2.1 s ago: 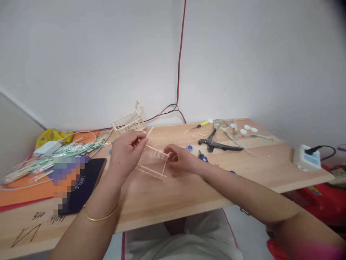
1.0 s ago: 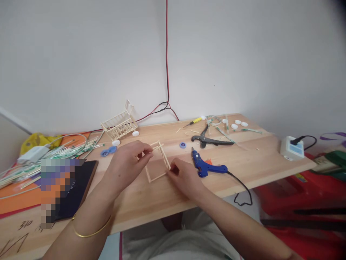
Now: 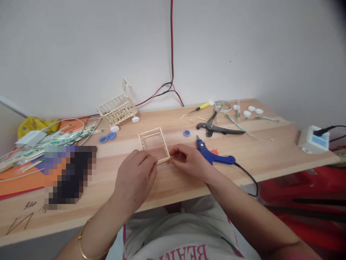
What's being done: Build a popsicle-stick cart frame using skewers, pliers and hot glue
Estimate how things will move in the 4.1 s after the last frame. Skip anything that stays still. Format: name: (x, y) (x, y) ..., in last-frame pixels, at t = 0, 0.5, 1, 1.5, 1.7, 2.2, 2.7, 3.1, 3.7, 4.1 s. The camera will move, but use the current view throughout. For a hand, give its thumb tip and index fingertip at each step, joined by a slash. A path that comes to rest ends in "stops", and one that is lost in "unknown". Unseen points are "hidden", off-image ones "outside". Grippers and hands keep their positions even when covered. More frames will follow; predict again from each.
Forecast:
short wooden stick: (162, 160) (162, 160) (158, 161) (154, 163) (153, 163) (153, 162) (154, 162) (155, 161) (150, 164) (149, 163)
left hand: (155, 163)/(156, 166) (156, 163)/(156, 167) (154, 164)/(155, 160) (144, 169)/(147, 163) (145, 168)/(148, 165) (145, 167)/(149, 163) (144, 168)/(147, 160) (145, 168)/(146, 164) stops
right hand: (175, 160)/(171, 157) (173, 160)/(171, 157) (166, 160)/(162, 159) (166, 159)/(162, 159) (166, 159)/(162, 158) (166, 158)/(162, 159) (166, 157)/(163, 158) (168, 158)/(162, 150) (156, 162)/(154, 164) (156, 161)/(154, 164)

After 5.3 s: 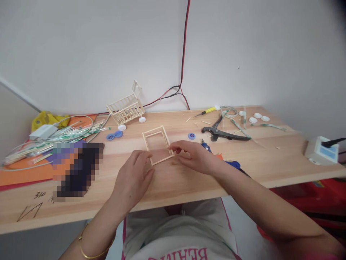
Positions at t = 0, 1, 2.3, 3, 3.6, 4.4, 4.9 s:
left hand: (150, 168)/(152, 158) (163, 158)/(164, 161) (163, 159)/(163, 162) (154, 165)/(157, 148) (151, 164)/(156, 159) (152, 163)/(157, 163) (151, 164)/(157, 155)
right hand: (180, 157)/(169, 150) (176, 157)/(170, 154) (177, 160)/(168, 155) (171, 156)/(167, 156) stops

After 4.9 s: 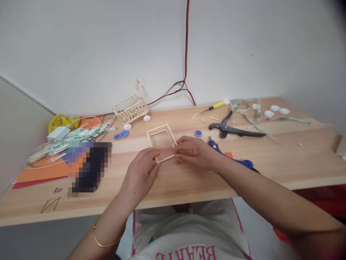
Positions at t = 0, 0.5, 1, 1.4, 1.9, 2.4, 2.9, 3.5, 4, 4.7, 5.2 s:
rectangular wooden stick frame: (162, 143) (161, 143) (162, 143) (162, 143) (163, 143) (163, 143) (163, 143) (168, 133) stops
short wooden stick: (166, 159) (166, 159) (167, 158) (167, 158) (167, 158) (167, 158) (167, 158) (169, 145) stops
left hand: (155, 163)/(161, 154) (157, 162)/(161, 159) (157, 162)/(161, 160) (158, 162)/(162, 160) (156, 163)/(159, 145) (159, 165)/(160, 144) (153, 163)/(156, 143) (156, 148)/(163, 130) (153, 153)/(156, 152) (125, 128)/(135, 141) (136, 129)/(141, 144)
right hand: (178, 155)/(174, 156) (178, 155)/(174, 154) (178, 155)/(177, 151) (177, 163)/(177, 151) (176, 173)/(178, 150) (177, 171)/(180, 151) (180, 166)/(183, 153) (182, 157)/(183, 146) (191, 145)/(184, 145) (205, 131)/(195, 129) (204, 127)/(203, 136)

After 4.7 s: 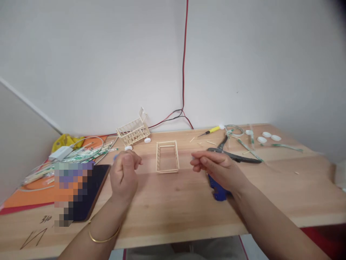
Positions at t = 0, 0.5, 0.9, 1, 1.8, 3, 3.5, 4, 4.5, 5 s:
left hand: (129, 155)/(136, 167) (138, 156)/(142, 170) (142, 151)/(141, 160) (142, 151)/(141, 161) (158, 180)/(151, 189) (170, 194)/(168, 202) (150, 167)/(154, 178) (150, 171)/(150, 175) (152, 172)/(154, 175) (148, 163)/(153, 164)
right hand: (202, 159)/(193, 156) (201, 156)/(201, 163) (204, 159)/(199, 157) (203, 161)/(202, 160) (200, 174)/(206, 173) (200, 181)/(206, 188) (201, 157)/(203, 173) (189, 167)/(188, 168) (184, 170)/(180, 169) (180, 176)/(174, 175)

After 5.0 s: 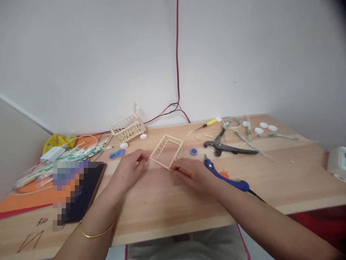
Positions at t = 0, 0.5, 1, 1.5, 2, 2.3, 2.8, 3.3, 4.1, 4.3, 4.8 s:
short wooden stick: (159, 163) (158, 163) (157, 161) (151, 157) (150, 156) (151, 157) (151, 158) (151, 158) (150, 158) (151, 157) (149, 150)
left hand: (144, 161)/(149, 161) (153, 156)/(147, 151) (152, 153)/(145, 149) (150, 152)/(145, 146) (152, 152)/(145, 145) (153, 154)/(149, 147) (160, 171)/(152, 145) (158, 169)/(152, 146) (157, 174)/(149, 143) (157, 176)/(149, 142) (154, 164)/(146, 138)
right hand: (177, 172)/(171, 171) (194, 150)/(190, 145) (189, 154)/(185, 145) (186, 161)/(181, 151) (190, 156)/(184, 149) (185, 161)/(183, 147) (182, 161)/(176, 137) (179, 160)/(171, 139) (181, 168)/(172, 137) (182, 169)/(173, 138) (178, 163)/(173, 135)

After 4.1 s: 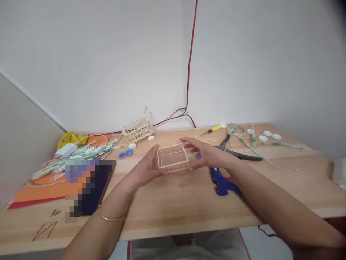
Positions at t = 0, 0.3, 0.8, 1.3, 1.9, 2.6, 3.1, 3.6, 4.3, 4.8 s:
short wooden stick: (158, 158) (159, 158) (157, 151) stops
wrapped bamboo chopsticks: hidden hidden hidden hidden hidden hidden hidden hidden (188, 118) (234, 183)
left hand: (166, 173)/(158, 144) (166, 175)/(158, 143) (162, 164)/(155, 139) (145, 144)/(148, 151) (117, 139)/(125, 143) (113, 143)/(113, 139) unknown
right hand: (189, 169)/(180, 140) (189, 170)/(181, 140) (186, 164)/(181, 138) (216, 133)/(214, 122) (236, 127)/(239, 137) (227, 133)/(230, 140) (227, 132)/(229, 140) (223, 136)/(226, 141) (226, 132)/(227, 140) (209, 149)/(210, 153)

